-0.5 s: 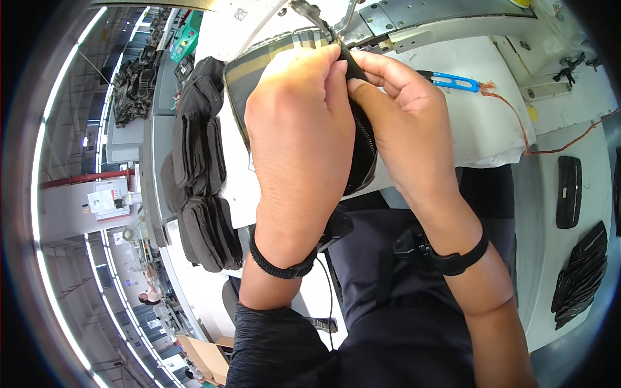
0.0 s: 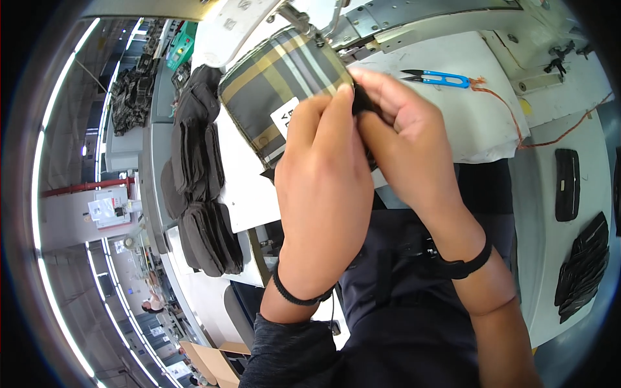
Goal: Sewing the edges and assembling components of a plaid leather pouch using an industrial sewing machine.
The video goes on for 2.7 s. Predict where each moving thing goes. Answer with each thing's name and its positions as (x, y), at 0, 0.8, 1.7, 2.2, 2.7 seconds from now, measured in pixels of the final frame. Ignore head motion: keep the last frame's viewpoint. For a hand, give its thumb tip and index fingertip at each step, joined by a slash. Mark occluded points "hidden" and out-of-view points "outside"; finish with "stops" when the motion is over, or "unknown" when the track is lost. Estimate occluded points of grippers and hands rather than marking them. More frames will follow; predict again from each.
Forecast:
plaid pouch with white label: (289, 107) (279, 95) (270, 52) (273, 49) (273, 62)
left hand: (350, 123)/(348, 92) (347, 134)/(348, 105) (338, 74)/(335, 59) (334, 91)/(322, 74) (317, 90)/(324, 69)
right hand: (366, 107)/(352, 80) (368, 126)/(351, 98) (352, 62)/(351, 58) (359, 60)/(360, 54) (351, 99)/(355, 76)

